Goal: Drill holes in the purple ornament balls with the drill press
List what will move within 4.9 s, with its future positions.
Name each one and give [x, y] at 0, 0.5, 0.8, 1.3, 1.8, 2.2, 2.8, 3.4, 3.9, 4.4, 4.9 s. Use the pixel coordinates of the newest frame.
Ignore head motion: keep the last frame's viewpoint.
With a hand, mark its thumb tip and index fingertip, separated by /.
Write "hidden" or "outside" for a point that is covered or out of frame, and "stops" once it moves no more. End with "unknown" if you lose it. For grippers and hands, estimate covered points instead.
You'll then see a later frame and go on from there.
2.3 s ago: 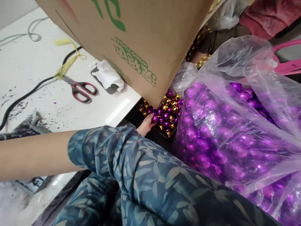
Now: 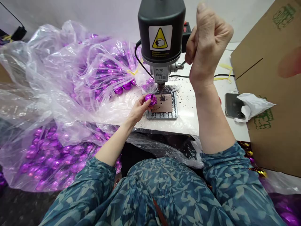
purple ornament ball: [151, 100] [158, 99] [162, 100] [161, 99] [161, 99] [160, 99] [159, 99] [151, 105] [150, 106] [148, 106] [147, 105]
red-handled scissors: [216, 100] [216, 100] [216, 100] [216, 100] [216, 100] [216, 100] [216, 100] [216, 100] [206, 98] [189, 114] [177, 112]
drill press lever with red knob: [185, 62] [185, 62] [184, 62] [184, 66] [181, 69] [182, 71] [186, 61] [191, 52] stops
left hand: [153, 97]/[151, 97] [161, 102]/[156, 95] [164, 105]/[160, 96] [165, 105]/[160, 96] [164, 105]/[160, 96] [165, 105]/[160, 96] [164, 106]/[158, 97] [154, 108]/[146, 103] [155, 107]/[148, 103] [154, 108]/[148, 99] [155, 108]/[151, 100]
right hand: [205, 1]/[195, 46] [202, 4]/[195, 41] outside/[194, 45] [207, 37]/[189, 73] [191, 61]/[191, 87] [186, 75]/[190, 92] outside/[202, 30] [216, 58]/[216, 63] [205, 96]/[208, 97] [196, 126]/[196, 120] [182, 123]/[183, 114]

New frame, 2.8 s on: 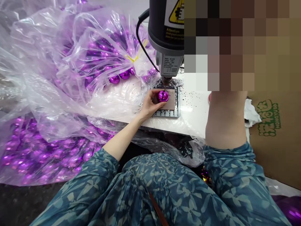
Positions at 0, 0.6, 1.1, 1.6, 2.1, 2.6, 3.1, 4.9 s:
purple ornament ball: [163, 96] [153, 102] [152, 103] [149, 103] [148, 102] [148, 102] [148, 101] [162, 141]
red-handled scissors: [210, 98] [210, 98] [213, 98] [192, 116] [178, 112] [177, 110] [180, 111] [208, 106]
drill press lever with red knob: [205, 52] [212, 39] [212, 39] [212, 39] [212, 39] [212, 39] [212, 39] [217, 28]
left hand: [167, 103]/[161, 92] [156, 105]/[146, 98] [157, 104]/[149, 98] [156, 104]/[150, 94] [157, 105]/[152, 95] [157, 105]/[153, 95] [156, 105]/[151, 94] [169, 148]/[170, 136]

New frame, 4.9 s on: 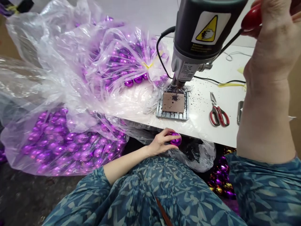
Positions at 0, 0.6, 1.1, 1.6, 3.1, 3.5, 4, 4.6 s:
purple ornament ball: [175, 139] [173, 132] [174, 140] hidden hidden hidden hidden hidden
purple ornament ball: [129, 82] [129, 82] [129, 82] [127, 80] [172, 98] [175, 99] stops
drill press lever with red knob: [229, 43] [226, 46] [224, 48] [225, 48] [221, 52] [220, 52] [221, 52] [221, 60]
left hand: [178, 149]/[180, 137] [178, 141]/[173, 128] [174, 148]/[181, 144] [133, 82]/[135, 78] [174, 102]/[167, 93] [176, 104]/[170, 94] [179, 104]/[173, 94] [179, 105]/[173, 96]

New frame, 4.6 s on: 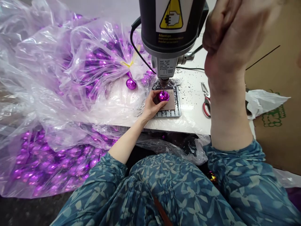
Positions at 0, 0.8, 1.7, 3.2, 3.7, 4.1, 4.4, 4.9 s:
purple ornament ball: [131, 83] [131, 83] [131, 83] [132, 83] [155, 94] [159, 94] [162, 95] [164, 96]
drill press lever with red knob: [199, 49] [192, 63] [193, 62] [196, 47] [198, 50] stops
left hand: [169, 102]/[161, 93] [168, 102]/[162, 92] [168, 102]/[161, 92] [134, 77]/[130, 78] [152, 91]/[152, 87] [162, 98]/[156, 90] [165, 101]/[159, 91] [167, 101]/[162, 92]
right hand: outside/[241, 5] [229, 50]/[209, 86] [211, 55]/[201, 86] unknown

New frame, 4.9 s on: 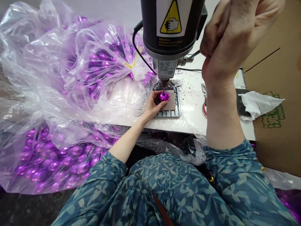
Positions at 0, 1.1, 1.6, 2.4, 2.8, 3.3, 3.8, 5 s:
purple ornament ball: hidden hidden hidden hidden [132, 74] [128, 80] [153, 98] [164, 97]
drill press lever with red knob: [197, 53] [193, 65] [194, 60] [196, 47] [197, 46] [197, 45] [198, 49] [199, 51]
left hand: [167, 102]/[162, 92] [167, 102]/[162, 93] [168, 101]/[162, 92] [154, 116]/[157, 113] [136, 80]/[135, 71] [123, 72]/[130, 75] [154, 98]/[153, 91] [168, 103]/[163, 92]

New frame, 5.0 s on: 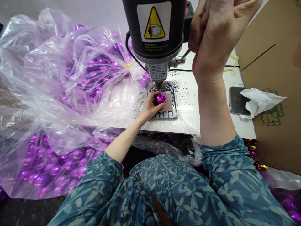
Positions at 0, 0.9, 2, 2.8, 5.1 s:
drill press lever with red knob: [188, 53] [181, 64] [186, 51] [187, 49] [185, 54]
left hand: [165, 104]/[160, 94] [164, 104]/[159, 94] [164, 105]/[157, 95] [130, 93]/[129, 94] [165, 104]/[159, 94]
right hand: outside [207, 49]/[189, 77] outside outside/[217, 3] outside/[201, 32]

